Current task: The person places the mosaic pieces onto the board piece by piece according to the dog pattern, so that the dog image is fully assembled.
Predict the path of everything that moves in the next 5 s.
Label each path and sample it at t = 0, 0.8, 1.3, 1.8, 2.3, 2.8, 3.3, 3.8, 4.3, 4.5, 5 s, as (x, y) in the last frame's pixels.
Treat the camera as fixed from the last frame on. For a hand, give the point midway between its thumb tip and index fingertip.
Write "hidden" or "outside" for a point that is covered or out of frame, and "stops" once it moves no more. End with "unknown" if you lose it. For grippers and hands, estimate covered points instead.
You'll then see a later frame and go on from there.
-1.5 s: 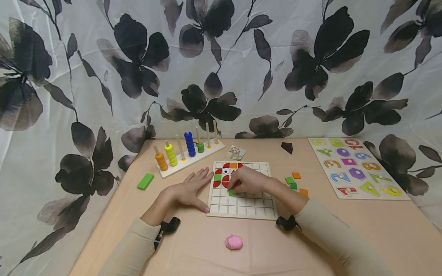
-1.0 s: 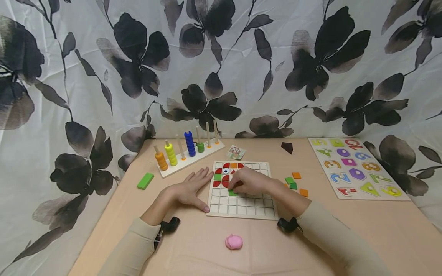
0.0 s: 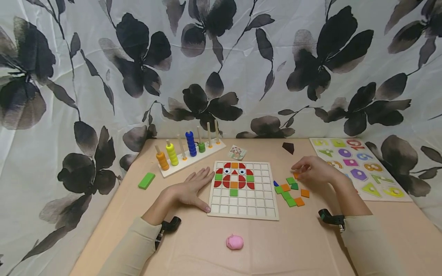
orange square tile: (296, 176) (297, 173) (273, 166) (246, 186) (243, 193) stops
orange square tile: (305, 193) (305, 193) (305, 193) (305, 193) (305, 193) (305, 193) (305, 193) (305, 193) (305, 193) (305, 191) (290, 180)
right hand: (295, 174) (295, 173) (273, 166) (244, 184) (239, 192) (238, 193) (271, 176) (304, 191) (304, 195) (305, 193) (290, 180)

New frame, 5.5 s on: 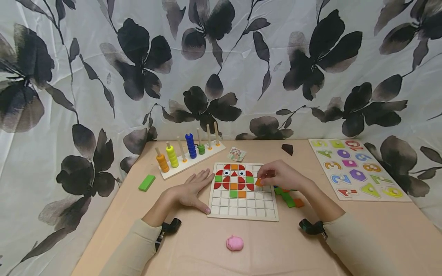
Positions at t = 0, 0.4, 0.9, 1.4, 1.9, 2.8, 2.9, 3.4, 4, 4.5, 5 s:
orange square tile: (259, 182) (250, 193) stops
dark green quarter-circle tile: (294, 187) (294, 187) (294, 187) (294, 187) (294, 187) (298, 187) (300, 187) (275, 175) (259, 191) stops
right hand: (258, 183) (247, 193) (247, 195) (252, 186) (289, 183) (298, 190) (300, 189) (274, 175) (257, 192) (256, 195) (261, 186)

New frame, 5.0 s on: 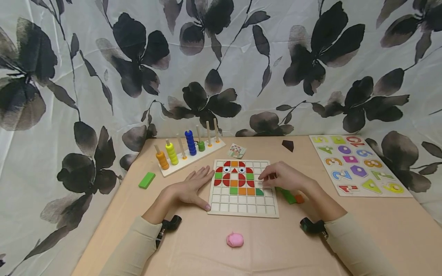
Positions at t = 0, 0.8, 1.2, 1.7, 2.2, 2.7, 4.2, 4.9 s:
small blue curved tile: hidden (275, 180) (271, 174) (268, 190) (268, 193) stops
light green square tile: hidden hidden hidden hidden hidden hidden (271, 170) (233, 200)
right hand: (260, 184) (274, 182) (270, 175) (267, 190) (265, 194) (266, 194) (269, 174) (231, 205)

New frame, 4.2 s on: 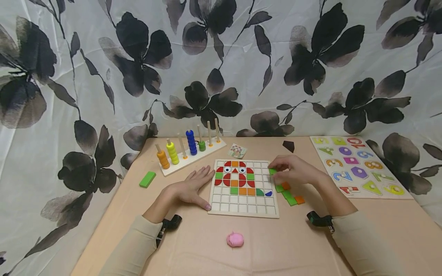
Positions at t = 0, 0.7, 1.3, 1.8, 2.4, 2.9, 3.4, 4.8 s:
light green square tile: (272, 171) (233, 200) stops
orange square tile: (286, 186) (286, 186) (286, 186) (286, 186) (286, 186) (286, 186) (278, 173) (242, 199)
right hand: (270, 174) (231, 205) (231, 204) (243, 189) (283, 182) (284, 187) (278, 173) (239, 199)

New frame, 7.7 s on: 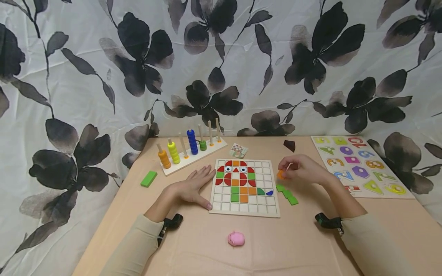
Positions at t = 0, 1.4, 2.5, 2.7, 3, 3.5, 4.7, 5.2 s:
orange square tile: (281, 175) (252, 198) stops
light green square tile: (280, 187) (280, 187) (280, 187) (280, 187) (281, 187) (284, 180) (261, 197) (262, 199)
right hand: (281, 174) (249, 199) (278, 181) (279, 188) (279, 188) (283, 182) (258, 197) (258, 199)

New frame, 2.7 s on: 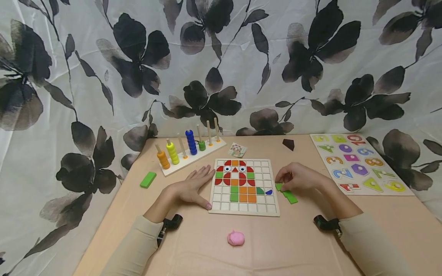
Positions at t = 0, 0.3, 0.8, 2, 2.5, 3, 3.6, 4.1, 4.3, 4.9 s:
light green square tile: (279, 186) (281, 186) (284, 179) (260, 197) stops
light green square tile: (287, 193) (287, 193) (287, 193) (287, 193) (287, 193) (287, 193) (287, 193) (287, 193) (287, 192) (286, 178)
right hand: (278, 187) (279, 187) (282, 181) (258, 197) (258, 198) (257, 201) (259, 197) (285, 184) (286, 192) (286, 180)

